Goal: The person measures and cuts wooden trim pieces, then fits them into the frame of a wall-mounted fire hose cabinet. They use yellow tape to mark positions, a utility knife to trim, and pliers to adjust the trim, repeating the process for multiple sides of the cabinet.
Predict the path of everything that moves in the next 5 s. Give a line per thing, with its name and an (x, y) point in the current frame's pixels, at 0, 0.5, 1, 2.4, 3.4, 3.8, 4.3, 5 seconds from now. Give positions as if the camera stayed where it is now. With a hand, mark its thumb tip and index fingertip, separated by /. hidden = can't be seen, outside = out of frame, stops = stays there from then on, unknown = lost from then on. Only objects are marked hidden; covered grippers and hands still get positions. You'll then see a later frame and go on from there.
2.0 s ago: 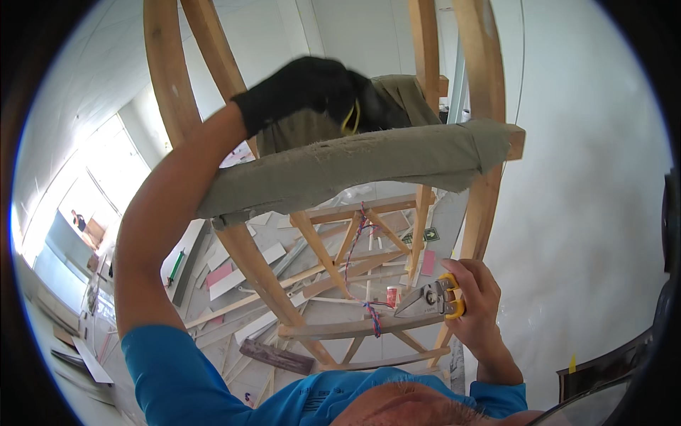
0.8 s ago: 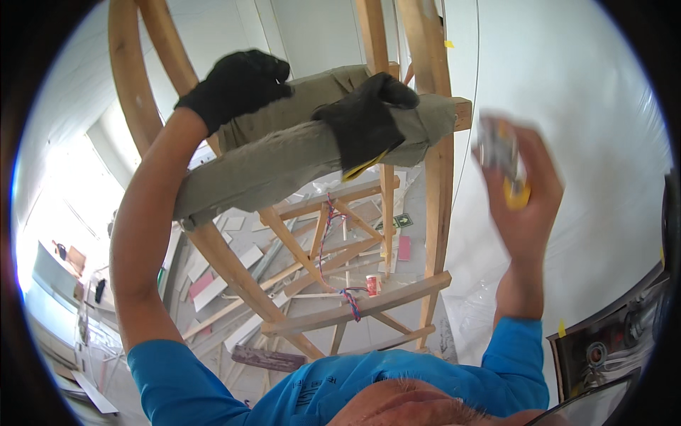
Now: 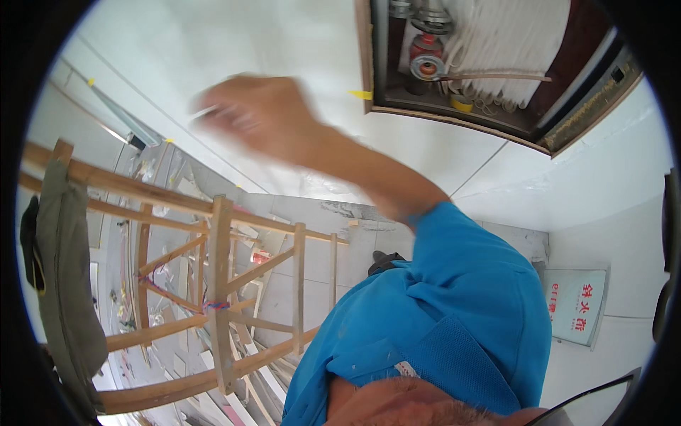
roll of yellow tape: (462, 102) (462, 102) (469, 99) (596, 109) stops
right hand: (206, 122)/(206, 105) (452, 97)/(451, 91) (470, 115)/(467, 111) (619, 59)/(625, 65) unknown

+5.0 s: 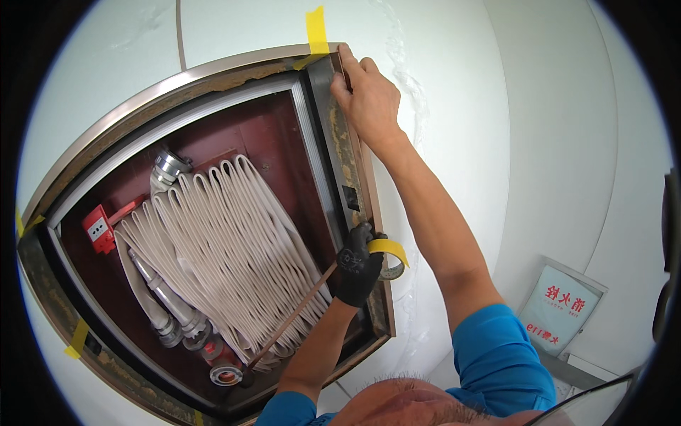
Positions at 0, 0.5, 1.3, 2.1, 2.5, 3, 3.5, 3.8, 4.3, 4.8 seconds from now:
roll of yellow tape: (386, 259) (383, 257) (384, 254) (382, 251) (364, 269) (364, 274) (355, 266) (359, 266) (354, 261) (350, 264)
left hand: (379, 243)/(370, 225) (376, 243)/(369, 226) (376, 236)/(365, 219) (377, 233)/(365, 218) (354, 262)/(358, 244) (358, 277)/(368, 260) (373, 274)/(366, 260) (376, 268)/(364, 261) (378, 264)/(365, 251) (372, 269)/(364, 253)
right hand: (338, 77)/(344, 48) (333, 74)/(344, 51) (396, 266)/(393, 246) (401, 263)/(383, 275) (391, 272)/(375, 275) (385, 271)/(378, 274) (394, 264)/(388, 268) (393, 256)/(391, 264) (393, 264)/(400, 271) (383, 294)/(389, 286)

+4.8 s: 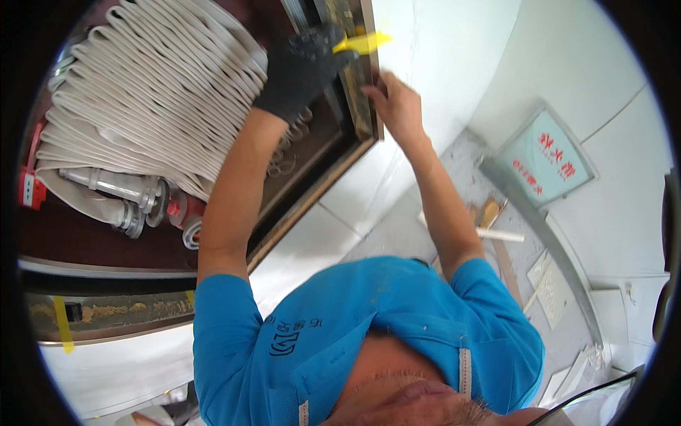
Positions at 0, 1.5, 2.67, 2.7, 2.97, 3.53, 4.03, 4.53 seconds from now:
roll of yellow tape: (321, 47) (315, 35) (287, 79) (287, 83) (298, 120) (276, 357) hidden hidden
left hand: (354, 51)/(340, 32) (341, 38)/(332, 32) (324, 80)/(311, 81) (320, 82)/(308, 85) (293, 130)/(299, 126) (281, 369)/(250, 352) unknown
right hand: (369, 87)/(376, 78) (352, 36)/(404, 14) (350, 31)/(412, 7) (351, 31)/(412, 7) (337, 51)/(384, 17) (270, 336)/(264, 340) (216, 421)/(197, 410) (245, 212)/(245, 196)

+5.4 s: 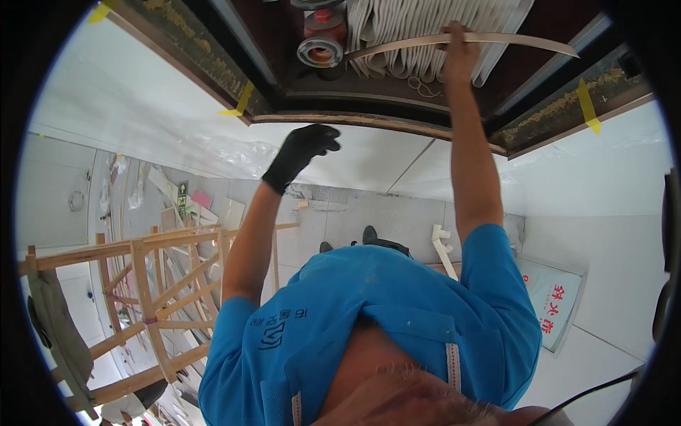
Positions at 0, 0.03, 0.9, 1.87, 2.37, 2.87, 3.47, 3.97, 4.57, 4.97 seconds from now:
long bronze trim strip: (460, 38) (464, 38) (387, 165) (382, 130) (384, 127) (380, 129) (397, 132) (379, 127) (377, 126) (383, 125)
left hand: (326, 138)/(336, 134) (332, 139)/(341, 136) (293, 142)/(299, 137) (280, 116)/(290, 129) (280, 115)/(287, 130) (276, 126)/(280, 129) (264, 116)/(271, 126) (235, 125)/(246, 119) stops
right hand: (455, 26)/(444, 27) (463, 26)/(453, 26) (500, 204)/(501, 186) (478, 154)/(470, 146) (480, 151)/(474, 146) (471, 151)/(464, 149) (478, 152)/(468, 150) (461, 146)/(449, 145) (474, 142)/(458, 147) (478, 142)/(464, 150)

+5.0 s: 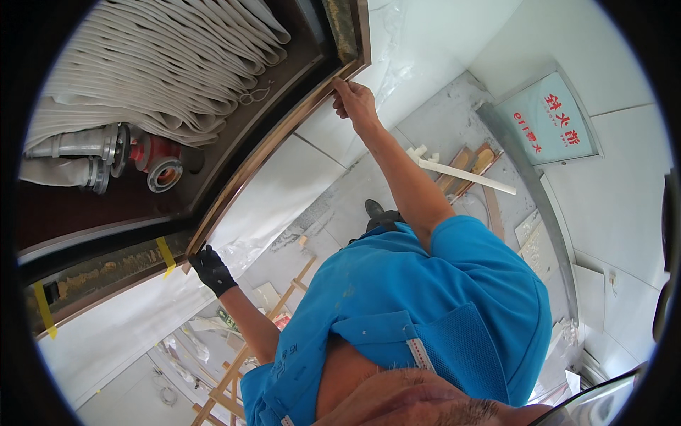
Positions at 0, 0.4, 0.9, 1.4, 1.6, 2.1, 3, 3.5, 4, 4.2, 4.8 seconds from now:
long bronze trim strip: (261, 155) (260, 157) (260, 151) (258, 154) (256, 155) (257, 156) (258, 158) (259, 156) (273, 174) (276, 176) (260, 161)
left hand: (189, 258)/(192, 250) (189, 257)/(193, 247) (186, 257)/(191, 247) (185, 259)/(191, 250) (183, 260)/(190, 251) (183, 262)/(190, 254) (189, 257)/(195, 247) (189, 256)/(196, 246) (205, 271)/(212, 267) (210, 273)/(218, 270) (192, 256)/(197, 245)
right hand: (335, 80)/(334, 98) (338, 75)/(336, 98) (369, 65)/(360, 84) (365, 68)/(357, 84) (356, 72)/(350, 87) (357, 70)/(347, 86) (355, 65)/(352, 76) (358, 64)/(354, 75) (351, 77)/(353, 85) (350, 78)/(346, 89) (348, 72)/(345, 92)

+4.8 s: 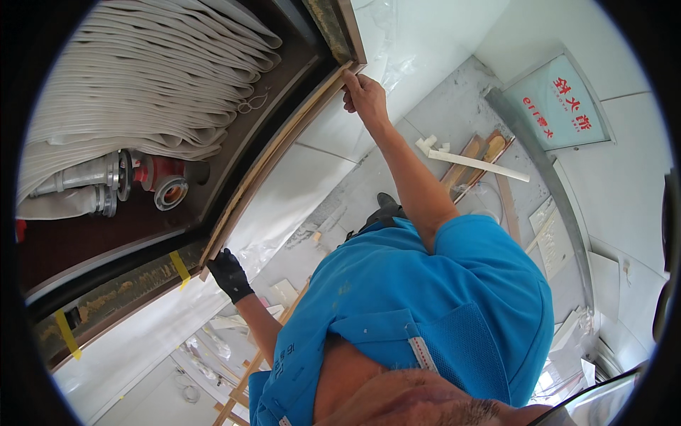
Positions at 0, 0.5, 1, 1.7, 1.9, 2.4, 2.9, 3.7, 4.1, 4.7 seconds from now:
left hand: (206, 262)/(211, 251) (206, 263)/(211, 252) (206, 263)/(211, 253) (202, 261)/(210, 255) (202, 262)/(210, 255) (203, 262)/(210, 254) (214, 253)/(218, 246) (217, 250)/(228, 242) (216, 246)/(228, 236) (218, 252)/(219, 241)
right hand: (345, 71)/(344, 92) (344, 72)/(345, 94) (344, 73)/(345, 94) (341, 72)/(340, 92) (341, 71)/(342, 92) (343, 69)/(344, 91) (359, 61)/(359, 75) (375, 38)/(375, 57) (375, 35)/(377, 53) (348, 66)/(354, 75)

